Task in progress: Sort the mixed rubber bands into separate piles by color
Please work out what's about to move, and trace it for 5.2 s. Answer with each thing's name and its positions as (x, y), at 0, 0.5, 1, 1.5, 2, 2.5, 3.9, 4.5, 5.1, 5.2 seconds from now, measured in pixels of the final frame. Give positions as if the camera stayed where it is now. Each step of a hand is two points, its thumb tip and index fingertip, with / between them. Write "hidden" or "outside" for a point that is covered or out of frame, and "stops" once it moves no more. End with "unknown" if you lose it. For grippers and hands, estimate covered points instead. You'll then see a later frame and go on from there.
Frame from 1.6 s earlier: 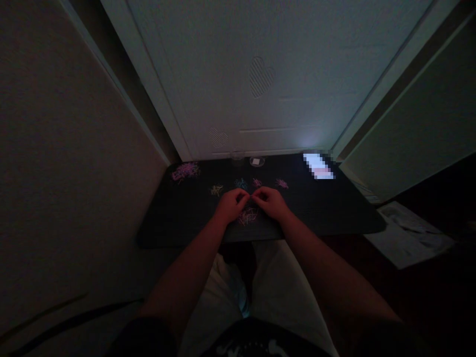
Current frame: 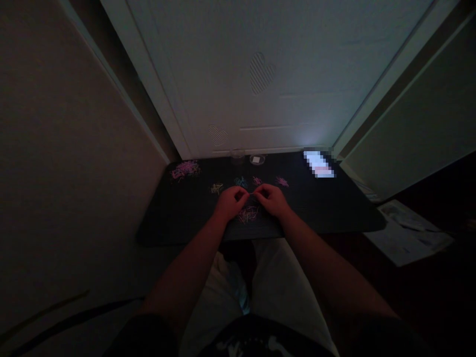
purple rubber band: (251, 192) (259, 188) (260, 186) (260, 187) (259, 186) (259, 186) (264, 185) (287, 180) (286, 182) hidden
left hand: (248, 195)/(247, 197) (249, 197)/(249, 196) (252, 201)/(254, 200) (257, 207)/(255, 193) (253, 205)/(256, 204) (255, 208)/(257, 208) (258, 209)/(259, 204) (254, 205)/(255, 206) (237, 186)/(242, 189) (229, 184)/(237, 186)
right hand: (255, 194)/(255, 196) (263, 189)/(262, 191) (263, 188)/(262, 190) (263, 187)/(262, 189) (263, 187)/(261, 189) (264, 188)/(262, 190) (269, 188)/(268, 190) (291, 181)/(291, 182) stops

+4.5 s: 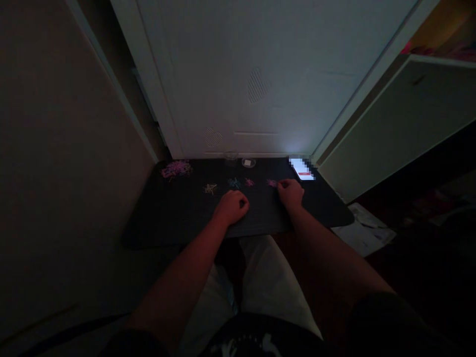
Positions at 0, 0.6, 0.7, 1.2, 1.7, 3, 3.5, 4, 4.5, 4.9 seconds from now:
yellow rubber band: hidden hidden hidden hidden (247, 204) (237, 198) stops
left hand: (248, 205)/(248, 205) (232, 186)/(236, 190) (224, 183)/(232, 186) (228, 206)/(230, 198) (230, 211)/(235, 204) (234, 201)/(233, 200) stops
right hand: (280, 183)/(279, 185) (280, 183)/(278, 184) (280, 183)/(277, 184) (250, 209)/(249, 205) (252, 203)/(252, 205) (240, 197)/(241, 200) (241, 199)/(241, 202) (239, 201)/(236, 198) (240, 200)/(240, 200) (241, 200)/(241, 200)

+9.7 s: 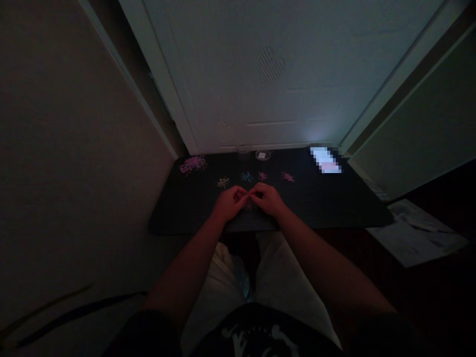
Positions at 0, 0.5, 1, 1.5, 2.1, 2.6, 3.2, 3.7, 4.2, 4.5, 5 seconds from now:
left hand: (249, 197)/(246, 195) (247, 197)/(245, 197) (246, 197)/(246, 196) (246, 197)/(246, 198) (236, 188)/(237, 190) (238, 189)/(238, 191) (247, 197)/(247, 189) (244, 196)/(243, 196) stops

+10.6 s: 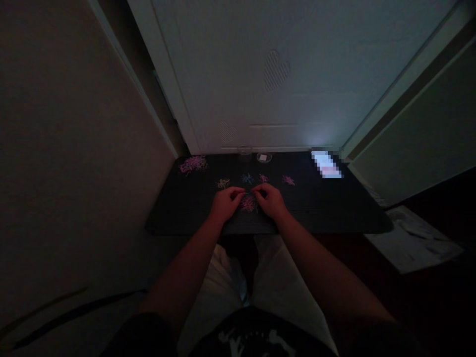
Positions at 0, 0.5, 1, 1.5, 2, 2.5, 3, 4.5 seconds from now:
yellow rubber band: (247, 191) (233, 184) (223, 182) hidden hidden hidden hidden hidden
left hand: (244, 195)/(245, 192) (231, 186)/(230, 183) (219, 183)/(220, 182) (219, 186)/(224, 184) (226, 188)/(221, 177) (223, 188)/(219, 179) (230, 186)/(228, 180) (249, 195)/(250, 195)

